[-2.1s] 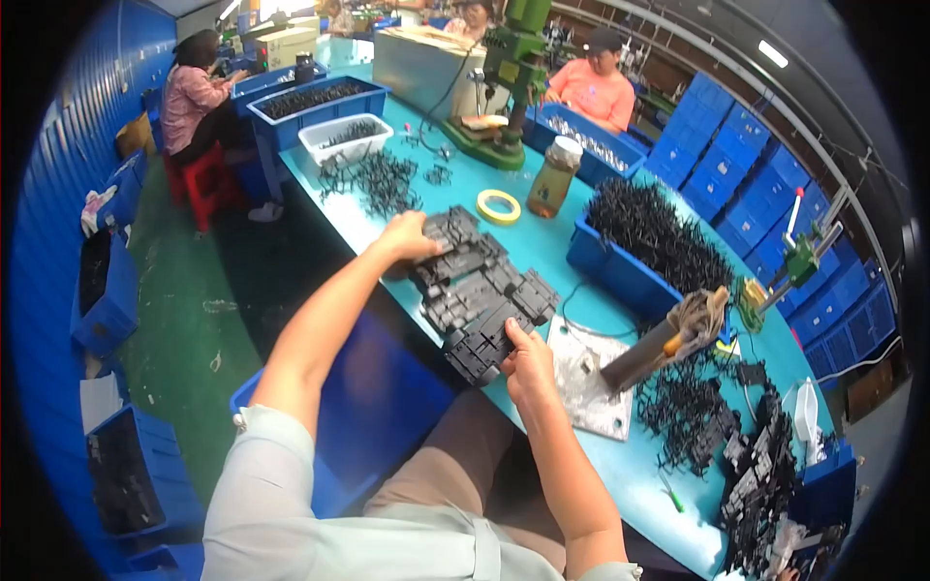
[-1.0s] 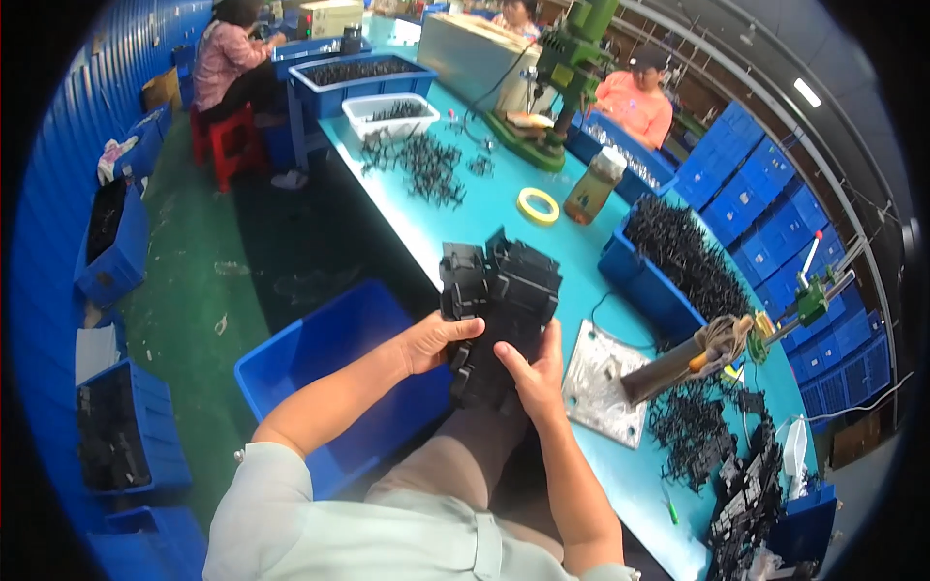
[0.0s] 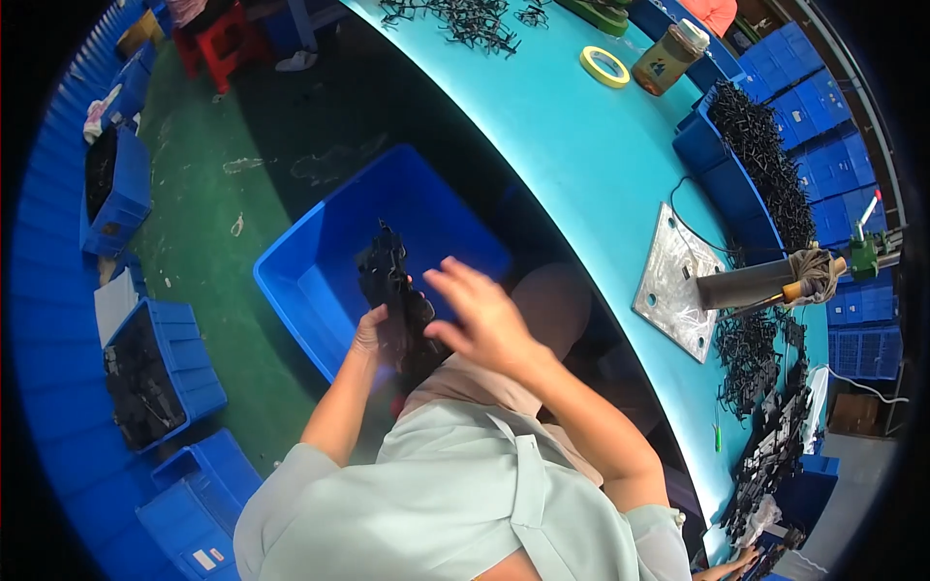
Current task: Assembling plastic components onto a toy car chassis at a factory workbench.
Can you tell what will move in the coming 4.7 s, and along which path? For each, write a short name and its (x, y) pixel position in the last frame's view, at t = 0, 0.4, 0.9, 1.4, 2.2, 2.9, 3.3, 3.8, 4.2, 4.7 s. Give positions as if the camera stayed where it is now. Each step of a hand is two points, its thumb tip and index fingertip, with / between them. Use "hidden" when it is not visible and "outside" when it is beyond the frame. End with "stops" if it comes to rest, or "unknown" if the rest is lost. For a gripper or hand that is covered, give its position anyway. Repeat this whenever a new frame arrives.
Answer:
stack of black toy car chassis: (395, 298) (415, 266) (464, 258) (448, 265) hidden hidden hidden (493, 298) stops
black toy car chassis: hidden hidden hidden hidden (777, 383) (768, 369) (732, 413) (650, 425) (640, 410) (647, 407)
small black plastic clip: hidden hidden hidden hidden hidden (737, 411) (737, 411) (737, 411) (733, 404) (724, 427)
left hand: (383, 308)/(411, 284) (419, 269)/(419, 270) (468, 258)/(467, 263) (463, 303)/(461, 305) (470, 274)/(472, 273) (558, 345)/(560, 342) (623, 399)/(635, 390) (614, 408)/(628, 396) (602, 399)/(609, 384) (614, 401)/(616, 397)
right hand: (435, 329)/(436, 274) (538, 260)/(573, 194) (532, 276)/(581, 198) (538, 259)/(586, 196) (752, 411)/(755, 407) (766, 399)/(761, 399) (729, 452)/(719, 449) (703, 432)/(693, 433) (730, 416)/(735, 411) (726, 434)/(733, 429)

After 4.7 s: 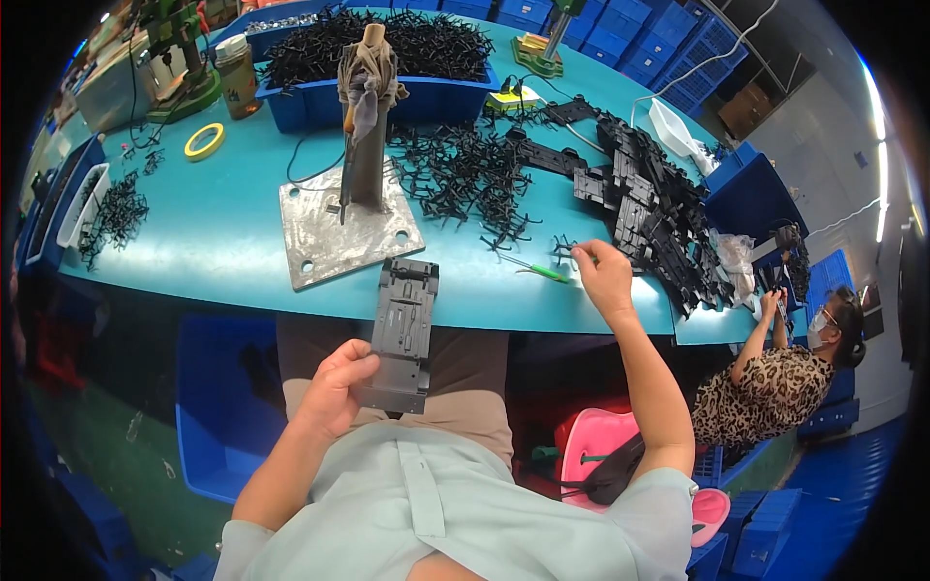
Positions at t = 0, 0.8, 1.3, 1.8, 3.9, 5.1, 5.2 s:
black toy car chassis: (401, 336) (412, 326) (414, 328) (414, 319) (424, 314) stops
small black plastic clip: (567, 250) (414, 368) (411, 369) (414, 370) hidden hidden hidden
left hand: (374, 358)/(373, 353) (392, 350)/(396, 346) (397, 357)/(400, 355) (399, 360)/(394, 355) (392, 365)/(386, 351) (389, 365)/(382, 356) (389, 368)/(392, 350)
right hand: (575, 254)/(579, 242) (437, 378)/(427, 365) (424, 382)/(417, 370) (422, 391)/(420, 376) (419, 394)/(423, 363) (408, 387)/(413, 360) (406, 384)/(413, 356)

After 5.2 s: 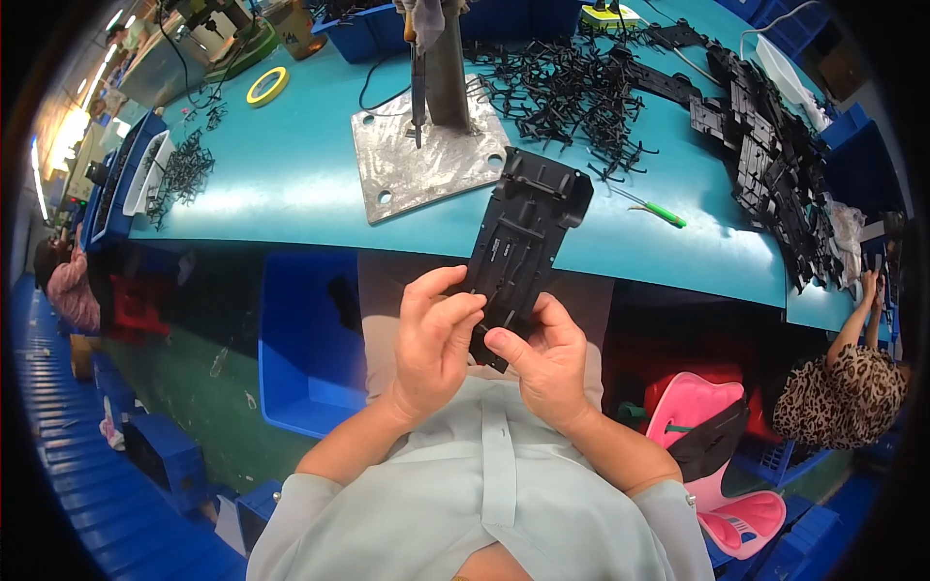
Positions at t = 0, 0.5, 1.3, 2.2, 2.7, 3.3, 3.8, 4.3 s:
black toy car chassis: (520, 256) (520, 251) (515, 243) (470, 186) (465, 164) stops
small black plastic clip: hidden hidden (475, 260) (442, 197) (440, 174) stops
left hand: (474, 315)/(477, 296) (510, 351)/(492, 265) (407, 246)/(474, 251) (392, 179)/(431, 193) (391, 149)/(422, 166) (389, 145)/(418, 160) stops
right hand: (492, 336)/(502, 303) (521, 298)/(514, 273) (507, 278)/(513, 267) (467, 215)/(458, 211) (456, 188)/(450, 189) (451, 187)/(445, 186) stops

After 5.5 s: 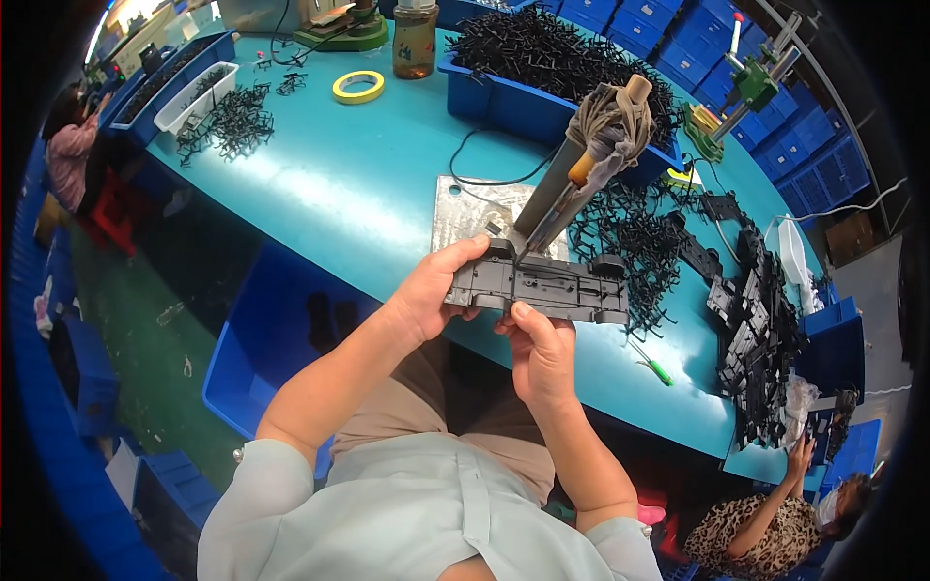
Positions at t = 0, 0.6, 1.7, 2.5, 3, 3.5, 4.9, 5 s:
black toy car chassis: (538, 285) (535, 285) (526, 272) (527, 272) (528, 270) (532, 266) stops
small black plastic clip: (513, 280) (509, 281) (502, 265) (503, 264) (503, 262) (509, 257) stops
left hand: (480, 236)/(498, 258) (476, 236)/(496, 256) (475, 217)/(491, 234) (477, 216)/(491, 235) (475, 219)/(487, 238) (480, 216)/(490, 240) stops

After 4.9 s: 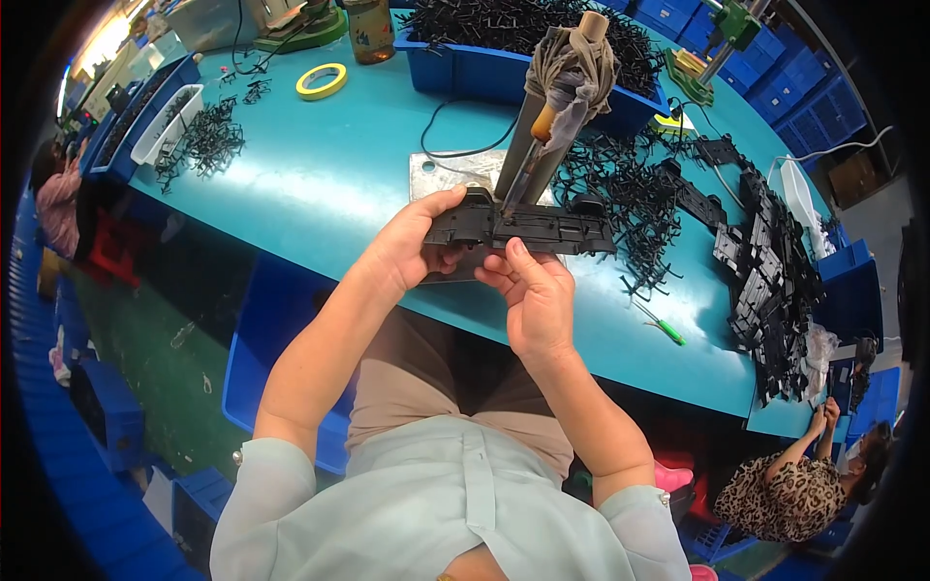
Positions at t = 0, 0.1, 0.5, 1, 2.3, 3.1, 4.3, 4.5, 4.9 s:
black toy car chassis: (519, 228) (519, 228) (519, 228) (520, 228) (525, 269) (482, 389) (474, 419) stops
small black plastic clip: (493, 222) (493, 223) (492, 222) (493, 224) (499, 268) hidden hidden hidden hidden
left hand: (460, 187)/(469, 209) (459, 186)/(470, 208) (458, 186)/(473, 207) (459, 186)/(476, 207) (461, 228)/(473, 259) (468, 318)/(469, 324) (461, 366)/(466, 368) stops

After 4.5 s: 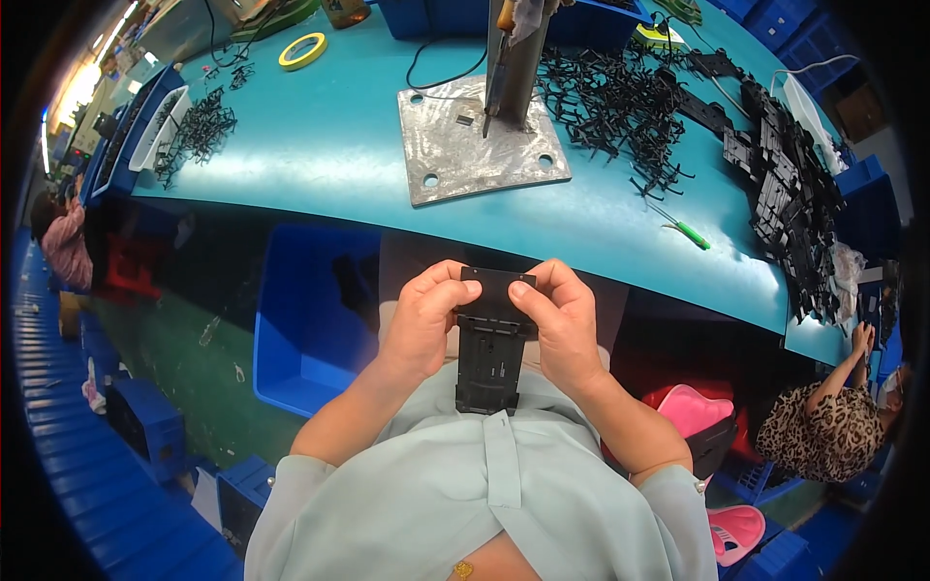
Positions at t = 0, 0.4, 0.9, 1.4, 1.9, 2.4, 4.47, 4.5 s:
black toy car chassis: (493, 340) (489, 339) (482, 288) (501, 294) (493, 263) (491, 236) stops
left hand: (474, 285)/(478, 284) (470, 281)/(474, 280) (457, 264)/(464, 249) (464, 232)/(483, 225) (462, 181)/(479, 184) (461, 144)/(483, 159) (457, 131)/(487, 148) (459, 132)/(488, 149)
right hand: (517, 285)/(526, 294) (511, 287)/(516, 285) (462, 311)/(489, 252) (538, 240)/(513, 232) (542, 199)/(524, 200) (544, 167)/(524, 173) (548, 151)/(529, 166) (548, 153)/(529, 167)

